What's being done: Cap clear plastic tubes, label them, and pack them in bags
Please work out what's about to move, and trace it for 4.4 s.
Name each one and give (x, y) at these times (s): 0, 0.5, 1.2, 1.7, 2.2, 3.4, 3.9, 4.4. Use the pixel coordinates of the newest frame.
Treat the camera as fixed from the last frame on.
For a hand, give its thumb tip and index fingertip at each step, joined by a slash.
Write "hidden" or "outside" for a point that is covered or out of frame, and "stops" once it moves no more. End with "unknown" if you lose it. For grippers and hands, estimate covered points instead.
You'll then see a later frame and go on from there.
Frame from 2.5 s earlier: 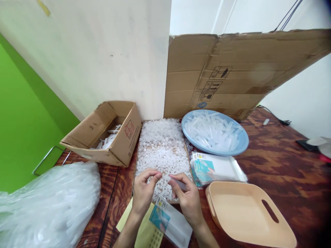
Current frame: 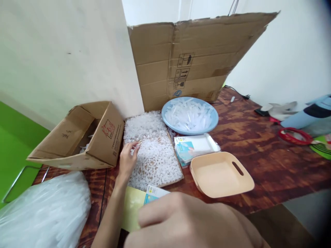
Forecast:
clear plastic tube: hidden hidden (154, 169) (158, 169) (161, 169) (164, 168) (164, 183) (164, 224)
small clear tube cap: (139, 143) (136, 149) (137, 168) (148, 170) (152, 171) (155, 172) (154, 186) (153, 225)
clear packaging bag with teal and white card: (155, 196) (155, 196) (155, 196) (155, 196) (155, 196) (155, 196) (163, 208) (153, 193)
white adhesive backing strip: hidden (186, 219) (186, 219) (186, 219) (186, 219) (186, 219) (188, 206) hidden
left hand: (138, 147)/(139, 144) (137, 152)/(136, 146) (136, 170)/(135, 165) (145, 175)/(148, 170) (148, 174)/(150, 171) (156, 185)/(157, 174) (158, 188)/(161, 191) (142, 187)/(147, 183)

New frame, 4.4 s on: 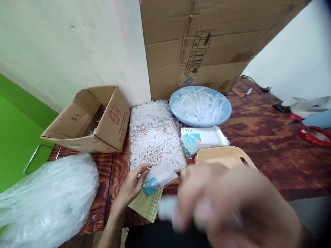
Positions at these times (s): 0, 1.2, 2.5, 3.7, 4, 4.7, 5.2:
clear packaging bag with teal and white card: (159, 178) (153, 177) (168, 197) (172, 190) (172, 188) (145, 169) (147, 168)
white adhesive backing strip: hidden (174, 160) hidden (85, 124) hidden hidden hidden
left hand: (147, 172)/(152, 169) (144, 167)/(149, 165) (161, 162)/(163, 162) (85, 118)/(81, 122) (58, 127)/(73, 121) (150, 165)/(154, 157) (148, 167)/(147, 163)
right hand: (201, 194)/(191, 181) (170, 162)/(163, 168) (162, 162)/(159, 168) (166, 156)/(162, 156) (168, 153)/(164, 152) (159, 156)/(158, 148) (164, 159)/(161, 158)

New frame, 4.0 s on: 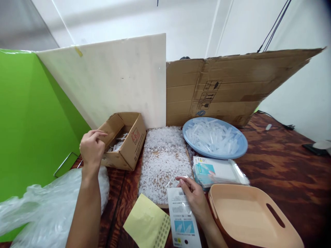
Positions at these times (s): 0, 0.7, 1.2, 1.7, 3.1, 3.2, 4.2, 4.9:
clear packaging bag with teal and white card: (183, 216) (161, 189) (163, 189) (162, 200) (163, 214) (163, 214) (165, 214) (168, 206)
left hand: (98, 141)/(107, 137) (161, 188)/(166, 181) (159, 190)/(159, 186) (154, 212)/(154, 213) (157, 232)/(158, 246) (157, 232)/(157, 247) (162, 230)/(161, 230) (165, 223)/(163, 232)
right hand: (180, 179)/(176, 178) (171, 180)/(170, 172) (175, 185)/(172, 183) (176, 210)/(174, 213) (173, 229)/(178, 242) (173, 228)/(178, 242) (176, 220)/(179, 241) (180, 218)/(184, 221)

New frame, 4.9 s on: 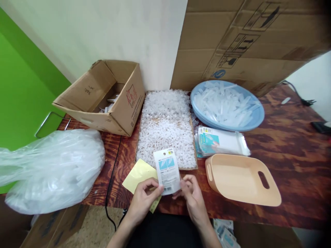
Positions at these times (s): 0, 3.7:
left hand: (165, 186)/(161, 191) (161, 151)/(169, 148)
right hand: (179, 181)/(181, 182) (166, 149)/(166, 145)

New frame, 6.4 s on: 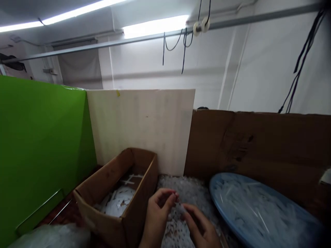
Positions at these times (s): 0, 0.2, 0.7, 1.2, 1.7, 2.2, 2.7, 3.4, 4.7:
clear plastic tube: (183, 209) (185, 211) (192, 215) (194, 218) (196, 210) (186, 216) (190, 212) (196, 214) (196, 220)
small clear tube cap: hidden hidden hidden hidden hidden hidden (176, 209) (187, 211) (192, 220)
left hand: (176, 195)/(175, 195) (179, 195)/(180, 197) (186, 205)/(186, 204) (190, 211)/(191, 209) (181, 213)/(183, 213) (173, 224)/(173, 221) (176, 207)/(177, 208) (187, 213)/(187, 207) (193, 235)/(194, 234)
right hand: (185, 213)/(179, 207) (189, 213)/(184, 208) (197, 214)/(193, 217) (197, 216)/(199, 228) (196, 209)/(197, 213) (189, 217)/(184, 213) (197, 215)/(190, 210) (201, 207)/(200, 229) (189, 227)/(188, 216)

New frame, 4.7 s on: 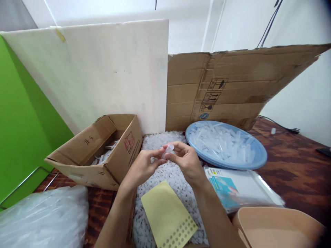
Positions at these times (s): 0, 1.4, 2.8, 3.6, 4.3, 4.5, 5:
yellow sticker sheet: (167, 216) (167, 186) (163, 160) (164, 161) (166, 162) (166, 161) (164, 163)
clear plastic tube: (170, 149) (181, 149) (180, 152) (178, 153) stops
left hand: (168, 159)/(169, 159) (162, 164)/(160, 165) (165, 150)/(169, 147) (165, 150)/(167, 149) (165, 151)/(166, 150) stops
right hand: (163, 153)/(163, 148) (172, 148)/(179, 156) (167, 148)/(163, 151) (168, 150)/(161, 151) stops

